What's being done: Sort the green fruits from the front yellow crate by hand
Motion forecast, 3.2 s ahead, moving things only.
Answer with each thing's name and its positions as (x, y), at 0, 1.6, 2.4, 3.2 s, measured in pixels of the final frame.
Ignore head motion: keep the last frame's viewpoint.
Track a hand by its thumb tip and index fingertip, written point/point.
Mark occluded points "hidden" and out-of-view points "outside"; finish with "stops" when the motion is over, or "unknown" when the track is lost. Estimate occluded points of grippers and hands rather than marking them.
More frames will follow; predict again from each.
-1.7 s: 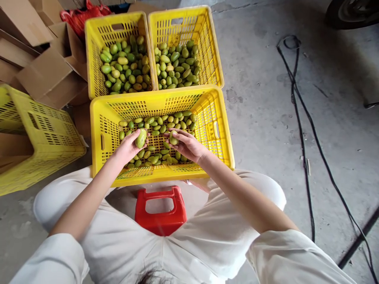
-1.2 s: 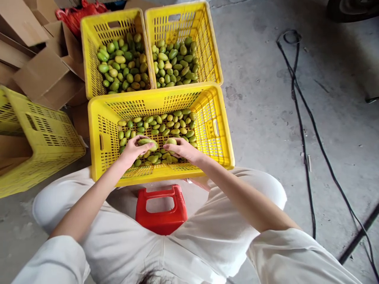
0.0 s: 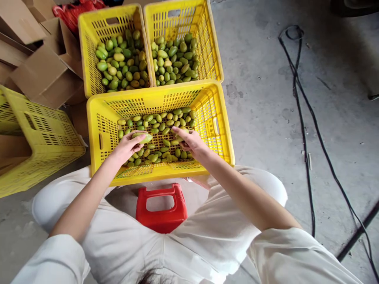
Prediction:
large light green mango: (142, 137) (144, 147) (138, 149) (139, 144)
left hand: (149, 137)/(145, 135) (158, 148)/(151, 150) (146, 133)/(144, 145) (151, 139)/(143, 140)

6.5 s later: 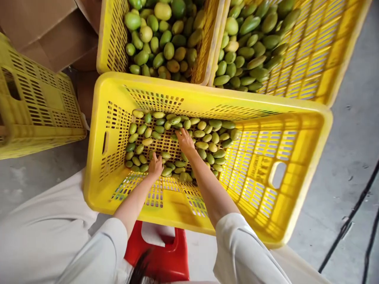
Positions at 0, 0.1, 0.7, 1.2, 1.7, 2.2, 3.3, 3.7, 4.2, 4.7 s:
yellow-green mango: hidden hidden (158, 154) (142, 176) (144, 202) (147, 244) (144, 185) (148, 192) (153, 189) (140, 207)
dark green mango: hidden hidden (182, 146) (258, 195) (264, 225) (335, 264) (254, 218) (252, 230) (257, 228) (249, 229)
left hand: (165, 165)/(163, 158) (167, 166)/(165, 157) (166, 156)/(161, 151) (165, 192)/(156, 179) (160, 182)/(156, 195) (197, 268)/(167, 210) (137, 179)/(151, 169) (152, 184)/(153, 182) (150, 188)/(155, 175) (150, 193)/(155, 194)
right hand: (182, 138)/(175, 132) (181, 138)/(175, 131) (177, 149)/(179, 142) (230, 208)/(237, 184) (291, 228)/(255, 204) outside/(315, 219) (271, 228)/(252, 200) (250, 232)/(254, 208) (252, 227)/(256, 206) (268, 229)/(246, 211)

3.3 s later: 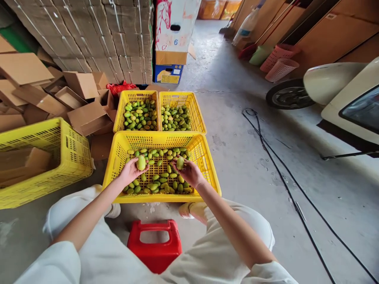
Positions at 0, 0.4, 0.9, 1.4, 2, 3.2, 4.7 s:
yellow-green mango: (142, 163) (143, 164) (145, 164) (141, 165) (136, 160) (137, 161) (134, 162)
dark green mango: (180, 163) (182, 168) (181, 165) (177, 163) (184, 169) stops
left hand: (139, 159)/(144, 156) (145, 159)/(145, 159) (144, 161)/(146, 158) (144, 157)/(146, 160) (139, 152)/(140, 154) (138, 151)/(142, 156) (139, 154)/(137, 155)

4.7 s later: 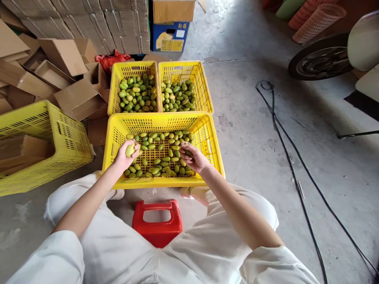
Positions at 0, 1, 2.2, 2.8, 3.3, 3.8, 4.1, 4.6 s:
left hand: (135, 141)/(133, 142) (144, 146)/(140, 146) (133, 135)/(131, 139) (136, 138)/(130, 138) (132, 133)/(134, 141) (137, 136)/(132, 139) (132, 133)/(132, 141) (133, 139)/(130, 137)
right hand: (181, 147)/(185, 147) (181, 142)/(183, 146) (182, 136)/(184, 147) (181, 145)/(186, 144) (181, 137)/(180, 144) (180, 143)/(184, 142) (180, 138)/(184, 147) (185, 138)/(190, 140)

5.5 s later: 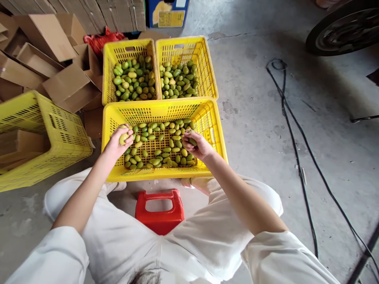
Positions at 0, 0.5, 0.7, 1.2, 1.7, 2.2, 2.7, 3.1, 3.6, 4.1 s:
yellow-green mango: (124, 138) (131, 134) (133, 133) (125, 139) (133, 138) (127, 138) (129, 143) (127, 142) stops
dark green mango: (192, 141) (183, 138) (184, 137) (194, 140) (188, 138) (191, 140) (189, 141) (191, 137) (194, 141) (189, 137)
left hand: (131, 128)/(128, 127) (130, 124)/(134, 126) (135, 125)/(133, 126) (128, 124)/(129, 133) (140, 134)/(137, 131) (130, 124)/(133, 133) (137, 134)/(133, 132) (128, 130)/(135, 133) (137, 131)/(132, 133) (125, 123)/(130, 132)
right hand: (181, 134)/(189, 135) (182, 129)/(181, 131) (181, 132)/(186, 130) (188, 124)/(190, 136) (183, 127)/(186, 130) (187, 123)/(186, 135) (181, 131)/(187, 134) (188, 123)/(186, 132) (188, 122)/(193, 133) (188, 125)/(188, 130)

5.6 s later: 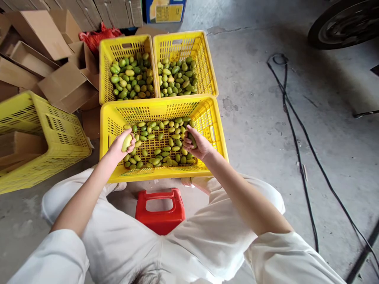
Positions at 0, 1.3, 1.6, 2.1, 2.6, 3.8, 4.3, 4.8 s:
dark green mango: (192, 140) (185, 134) (188, 140) (190, 137) (190, 141) (193, 140) (185, 140) (191, 141)
left hand: (134, 128)/(131, 136) (130, 128)/(129, 127) (138, 132)/(132, 136) (126, 129)/(131, 128) (134, 132)/(128, 133) (130, 127)/(129, 134) (138, 135)/(135, 133) (122, 126)/(128, 129)
right hand: (183, 123)/(189, 135) (185, 127)/(185, 126) (179, 131)/(184, 133) (187, 126)/(185, 129) (181, 128)/(188, 132) (186, 122)/(189, 135) (180, 131)/(186, 130) (185, 127)/(187, 131)

